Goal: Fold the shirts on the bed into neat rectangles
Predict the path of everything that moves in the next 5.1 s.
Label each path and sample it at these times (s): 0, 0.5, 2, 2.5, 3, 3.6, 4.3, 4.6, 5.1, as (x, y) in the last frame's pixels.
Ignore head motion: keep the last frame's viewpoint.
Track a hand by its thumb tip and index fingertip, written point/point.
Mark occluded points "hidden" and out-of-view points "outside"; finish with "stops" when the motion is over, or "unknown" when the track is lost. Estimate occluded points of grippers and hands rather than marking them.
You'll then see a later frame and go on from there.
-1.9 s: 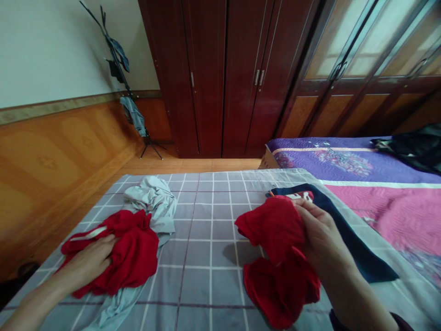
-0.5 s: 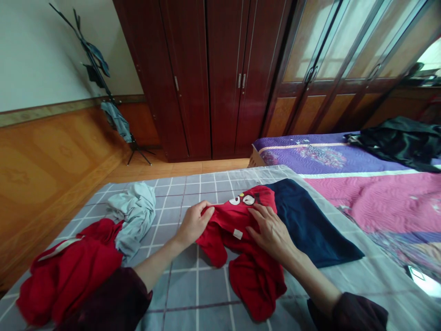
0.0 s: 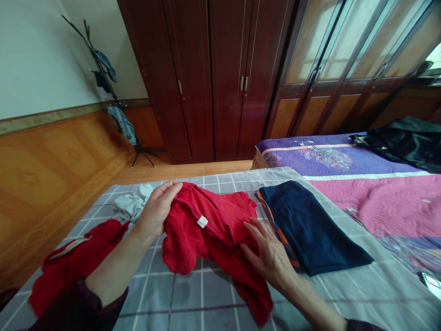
red T-shirt with cartoon eyes: (215, 234) (220, 239) (186, 108) (203, 252) (202, 246) (210, 227) (205, 228) stops
left hand: (185, 184)/(183, 189) (176, 225)/(177, 213) outside (97, 315)/(119, 298) (145, 262)/(154, 253) (174, 187)/(173, 187) (154, 184)/(154, 187) (157, 186)/(156, 188) (159, 186)/(156, 186)
right hand: (246, 244)/(242, 223) (277, 195)/(272, 195) (357, 61)/(330, 77) unknown

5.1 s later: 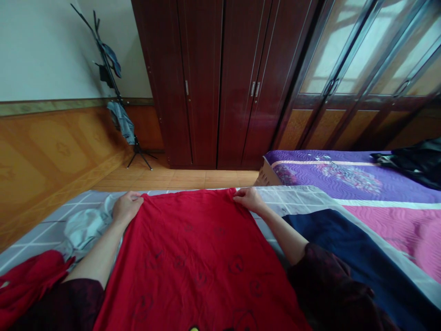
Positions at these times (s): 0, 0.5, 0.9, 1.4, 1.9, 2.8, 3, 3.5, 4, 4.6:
red T-shirt with cartoon eyes: (196, 271) (196, 271) (202, 274) stops
left hand: (142, 198)/(140, 197) (143, 200)/(141, 201) (141, 196)/(141, 198) (143, 197)/(141, 200) (144, 197)/(142, 199) (171, 205)/(172, 195) (177, 207)/(180, 196) (173, 209)/(169, 196) (189, 218)/(188, 201) (151, 302)/(154, 262)
right hand: (234, 198)/(233, 200) (240, 191)/(240, 195) (260, 190)/(259, 193) (255, 191)/(257, 192) (256, 189)/(256, 189) (233, 197)/(234, 186) (224, 205)/(222, 192) (228, 200)/(232, 189) (214, 211)/(217, 195) (239, 270)/(238, 239)

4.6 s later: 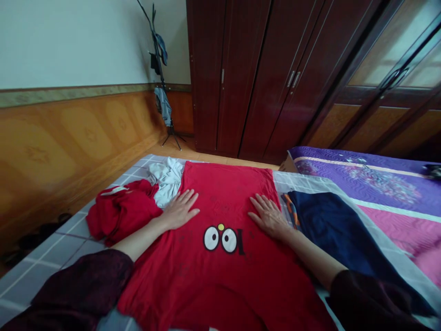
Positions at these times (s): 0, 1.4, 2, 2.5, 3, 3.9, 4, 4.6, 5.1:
red T-shirt with cartoon eyes: (222, 234) (219, 240) (211, 239) (210, 238) (212, 231) (216, 226) (215, 225) (217, 230) (222, 229)
left hand: (199, 213)/(199, 197) (134, 247)/(129, 251) (244, 283)/(254, 284) (260, 287)/(274, 275) (272, 246)/(285, 244) (306, 258)/(306, 258) (307, 253)/(308, 254) (296, 317)/(299, 302) outside
right hand: (251, 212)/(252, 198) (313, 281)/(312, 288) (298, 289)/(282, 274) (321, 264)/(317, 272) (312, 285)/(308, 281) (330, 316)/(329, 320) (332, 318)/outside (334, 309)/outside (330, 276)/(328, 274)

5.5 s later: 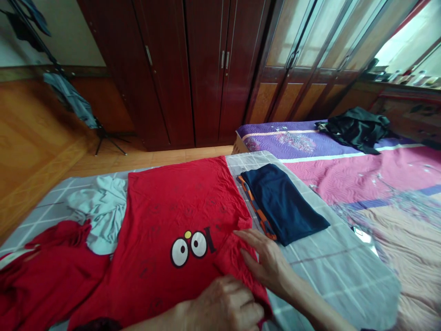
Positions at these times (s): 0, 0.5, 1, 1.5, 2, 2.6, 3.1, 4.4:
red T-shirt with cartoon eyes: (185, 237) (185, 239) (188, 235) (193, 232) (194, 227) stops
left hand: (256, 323)/(256, 314) (240, 303)/(241, 305) (133, 281)/(142, 268) (79, 323)/(74, 321) (107, 310)/(108, 289) (60, 330)/outside (117, 301)/(128, 279) (148, 276)/(150, 246)
right hand: (243, 251)/(229, 234) (236, 238)/(232, 217) (215, 265)/(210, 234) outside/(111, 315) outside/(117, 310) outside/(116, 314) (149, 255)/(150, 243) outside/(151, 324)

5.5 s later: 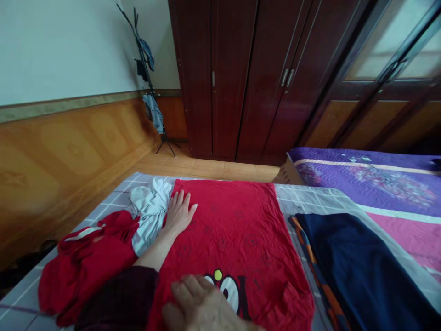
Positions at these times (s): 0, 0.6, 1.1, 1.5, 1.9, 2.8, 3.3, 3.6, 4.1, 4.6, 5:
red T-shirt with cartoon eyes: (224, 262) (224, 262) (224, 262) (224, 262) (224, 262) (219, 272) (223, 298) (224, 279) (226, 255) (224, 257) (220, 273)
left hand: (194, 204)/(188, 194) (187, 198)/(184, 189) (190, 201)/(186, 191) (191, 202)/(187, 192) (214, 274)/(218, 236) outside outside unknown
right hand: (158, 328)/(168, 312) (263, 186)/(271, 183) (262, 187)/(267, 181) (249, 206)/(255, 192) outside/(267, 328) outside unknown

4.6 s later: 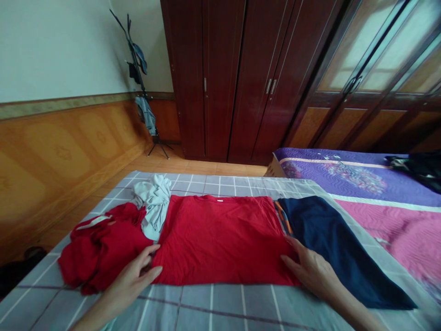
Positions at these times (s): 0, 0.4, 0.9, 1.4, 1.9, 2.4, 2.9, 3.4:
red T-shirt with cartoon eyes: (220, 239) (218, 252) (217, 256) (217, 256) (217, 256) (217, 256) (219, 253) (223, 253)
left hand: (162, 259)/(162, 246) (152, 270)/(156, 259) (211, 229)/(215, 217) (184, 206)/(184, 198) (169, 201)/(166, 203) (191, 218)/(192, 204) (149, 269)/(153, 254) (178, 270)/(187, 249)
right hand: (284, 249)/(283, 234) (300, 263)/(291, 245) (217, 241)/(215, 222) (247, 213)/(255, 201) (249, 212)/(258, 202) (241, 216)/(243, 204) (241, 216)/(243, 203) (220, 240)/(221, 218)

